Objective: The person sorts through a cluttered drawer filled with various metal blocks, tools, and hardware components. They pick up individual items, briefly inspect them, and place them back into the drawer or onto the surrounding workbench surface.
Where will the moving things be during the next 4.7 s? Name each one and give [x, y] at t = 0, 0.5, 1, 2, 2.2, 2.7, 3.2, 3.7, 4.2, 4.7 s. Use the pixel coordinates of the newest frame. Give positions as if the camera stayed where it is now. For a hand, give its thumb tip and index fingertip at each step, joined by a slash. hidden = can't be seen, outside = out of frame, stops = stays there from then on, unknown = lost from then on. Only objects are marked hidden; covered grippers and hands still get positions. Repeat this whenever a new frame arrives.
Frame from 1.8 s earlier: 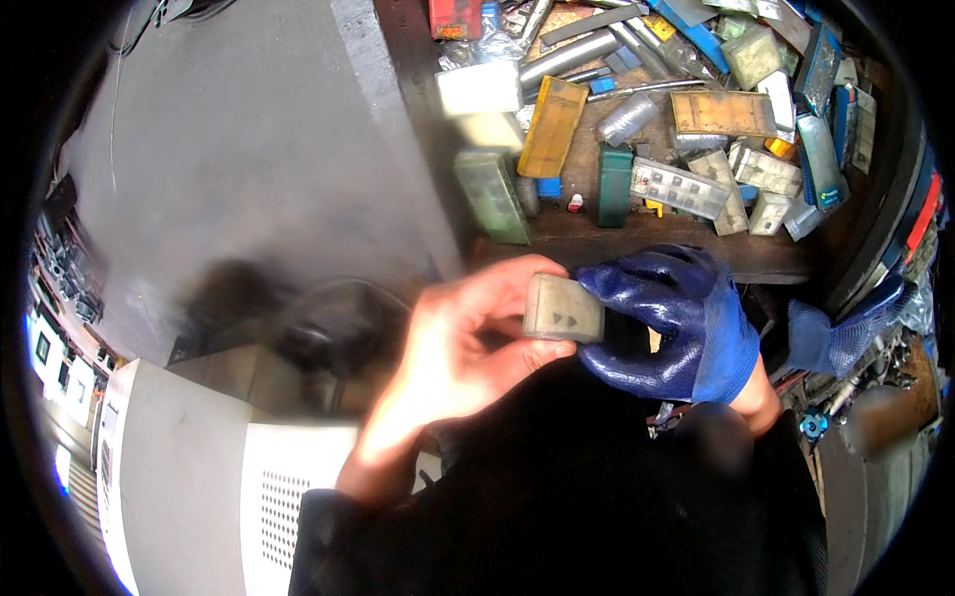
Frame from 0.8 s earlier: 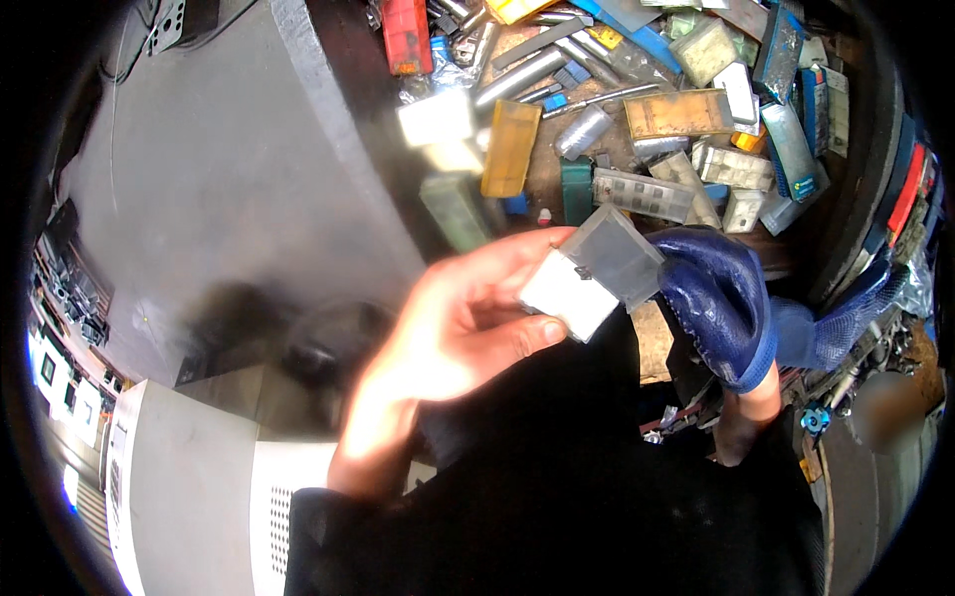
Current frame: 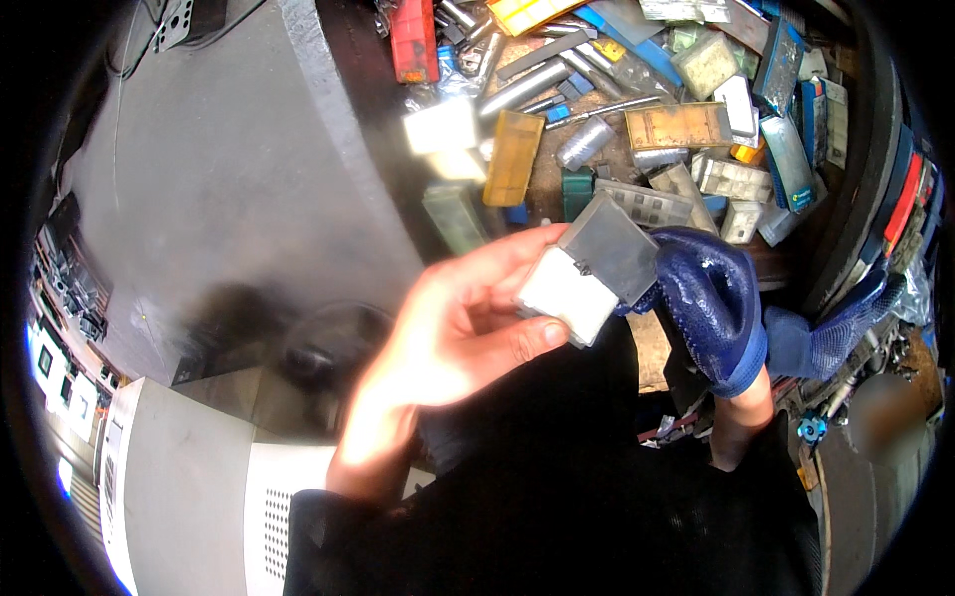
clear hinged insert case with white pad: [588, 271] [586, 266] [579, 263] [580, 246] [580, 246] [583, 246] [579, 248] [572, 252] [580, 242] [577, 239]
small triangular cutting insert: [585, 271] [580, 266] [574, 263] [568, 248] [566, 251] [561, 259] [550, 259] [490, 281] [501, 258] [491, 248]
left hand: [562, 345]/[568, 230] [553, 331]/[562, 221] [543, 328]/[558, 219] [548, 274]/[553, 250] [544, 271]/[554, 244] [544, 267]/[543, 252] [535, 271]/[530, 257] [482, 290]/[467, 276] [482, 265]/[477, 231] [480, 257]/[481, 222]
right hand: [654, 302]/[658, 243] [658, 285]/[647, 236] [652, 291]/[646, 246] [629, 292]/[626, 239] [628, 294]/[627, 238] [629, 286]/[629, 234] [623, 286]/[624, 234] [628, 280]/[625, 235] [635, 273]/[632, 221] [628, 267]/[628, 219]

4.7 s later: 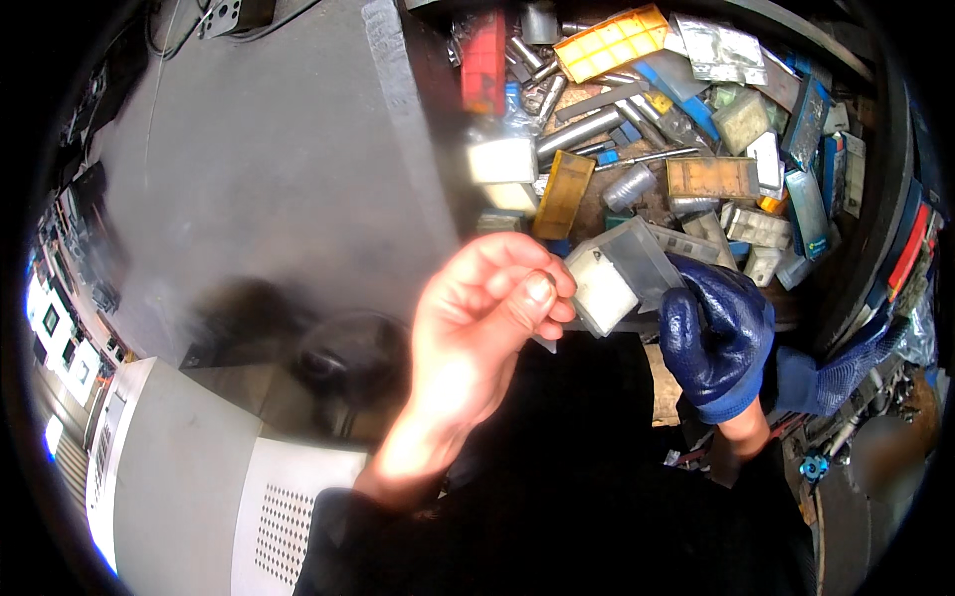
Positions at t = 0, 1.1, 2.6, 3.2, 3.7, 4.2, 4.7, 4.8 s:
clear hinged insert case with white pad: [619, 276] [617, 273] [612, 280] [607, 283] stops
small triangular cutting insert: [549, 279] [552, 281] [546, 288] [538, 297] stops
left hand: [538, 285]/[542, 255] [536, 289]/[545, 258] [538, 310]/[536, 266] [527, 307]/[519, 298] [539, 318]/[530, 278] [532, 322]/[522, 280] stops

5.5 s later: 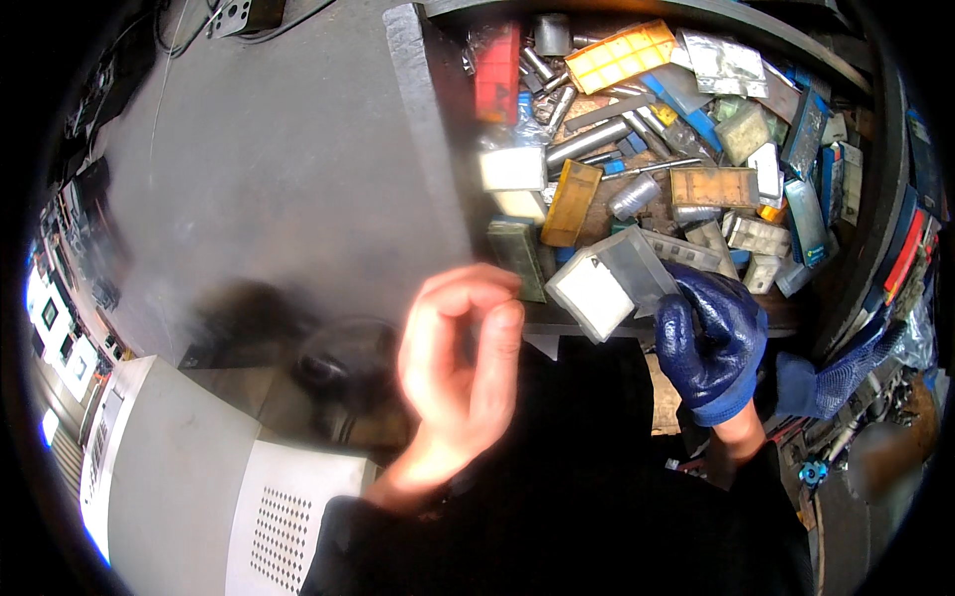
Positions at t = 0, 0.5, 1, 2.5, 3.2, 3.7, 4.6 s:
clear hinged insert case with white pad: [596, 300] [585, 309] [584, 309] [674, 219] stops
long translucent green case: [516, 256] [516, 256] [516, 256] [514, 255] [643, 187] stops
blue insert case with yellow lid: hidden hidden hidden hidden [506, 250] [573, 251] [648, 256]
left hand: [509, 306]/[499, 293] [558, 351]/[555, 333] [565, 336]/[553, 332] [512, 391]/[538, 388] [521, 416]/[557, 388] [531, 425]/[561, 397] [539, 399]/[557, 374]

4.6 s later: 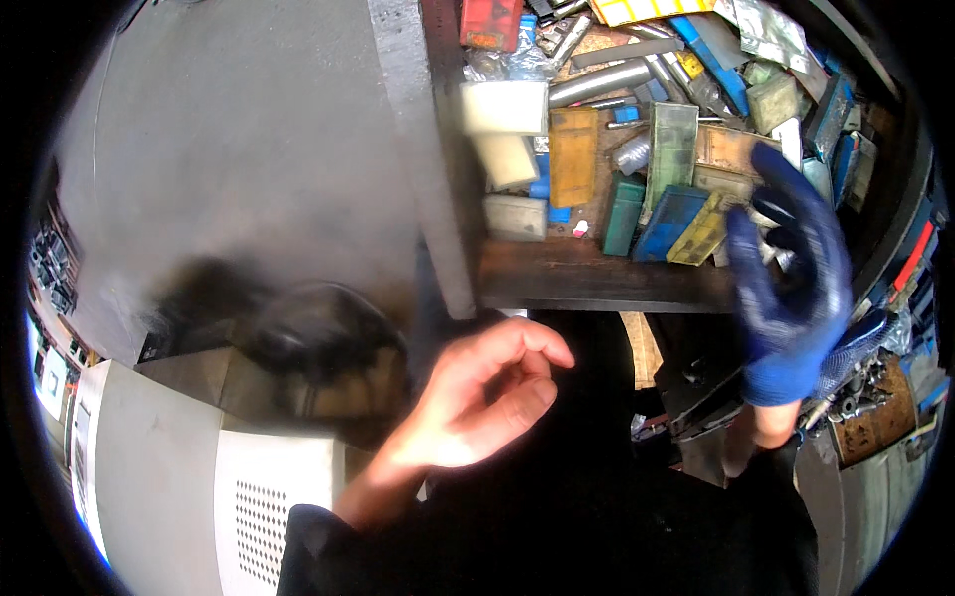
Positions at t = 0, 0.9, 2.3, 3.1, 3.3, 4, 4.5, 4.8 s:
long translucent green case: [671, 155] [684, 120] [666, 134] stops
amber plastic case: [573, 156] [574, 211] hidden hidden hidden [574, 192] stops
white translucent insert case: [504, 109] [504, 109] [552, 273] [554, 267] [552, 280] [505, 227] stops
cream translucent insert case: [506, 158] [506, 158] [506, 158] [506, 158] [506, 158] [573, 243] [574, 267] [554, 240]
left hand: [542, 391]/[563, 360] [533, 381]/[547, 352] [526, 304]/[556, 316] [542, 303]/[555, 291] [546, 307]/[546, 300] [547, 298]/[538, 275] [542, 294]/[547, 260] [515, 316]/[505, 283]
right hand: [736, 219]/[758, 152] [607, 211]/[595, 148] [584, 316]/[560, 293] [602, 316]/[605, 242] [617, 300]/[613, 239] [622, 276]/[599, 236] [611, 311]/[598, 231] [591, 272]/[580, 204]

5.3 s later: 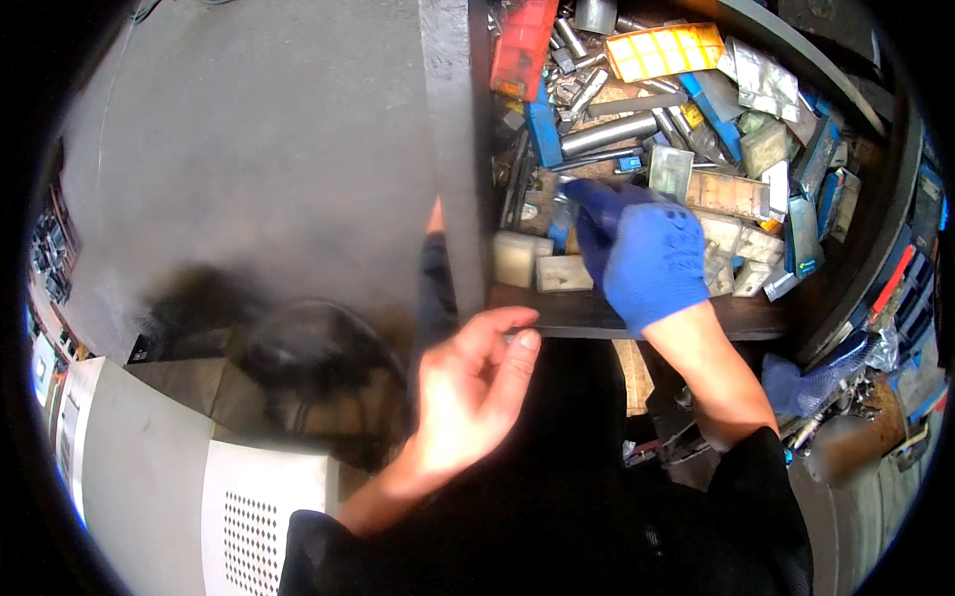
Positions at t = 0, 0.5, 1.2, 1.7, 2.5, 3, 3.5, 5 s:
red plastic case: [524, 46] [552, 46] [626, 128] [617, 137] [617, 137] [624, 162] [646, 117] [646, 117]
silvery plastic bag: [766, 82] [766, 82] [766, 82] [766, 82] [766, 82] [766, 82] [766, 82] [728, 67]
right hand: [594, 220]/[582, 193] [585, 126]/[554, 70] [591, 177]/[596, 168] [581, 190]/[575, 176] [570, 265]/[575, 241] [586, 192]/[579, 138] [546, 149]/[531, 87] [746, 114]/[779, 74]

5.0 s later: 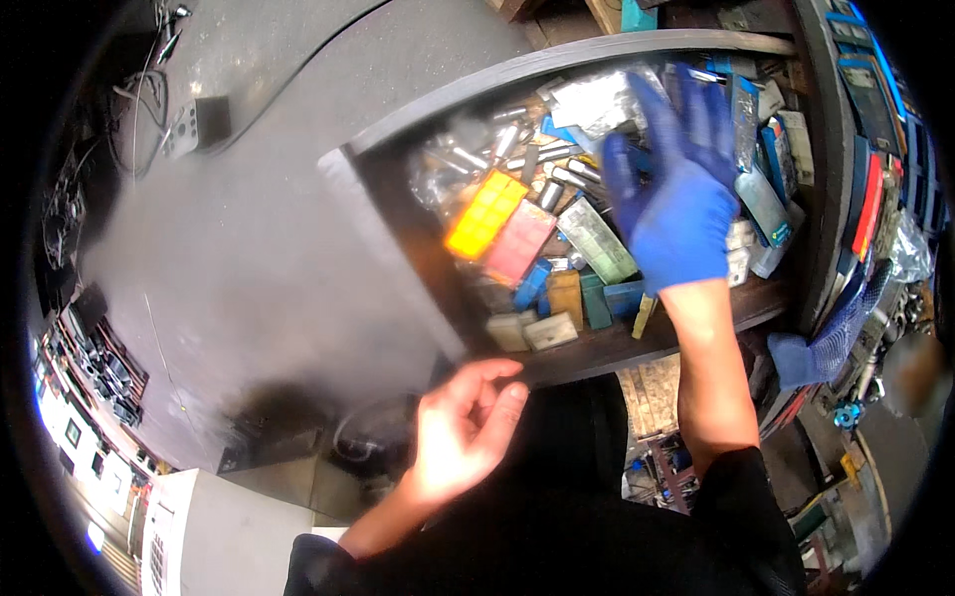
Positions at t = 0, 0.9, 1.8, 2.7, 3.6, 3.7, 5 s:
left hand: [519, 390]/[510, 369] [567, 415]/[560, 404] [508, 405]/[507, 397] [455, 372]/[454, 367] [412, 420]/[403, 413] [402, 413]/[397, 410] [418, 381]/[438, 403]
right hand: [632, 135]/[641, 77] [526, 213]/[537, 141] [548, 251]/[582, 203] [576, 203]/[657, 194] [513, 265]/[600, 250] [503, 249]/[598, 227] [502, 344]/[534, 294]

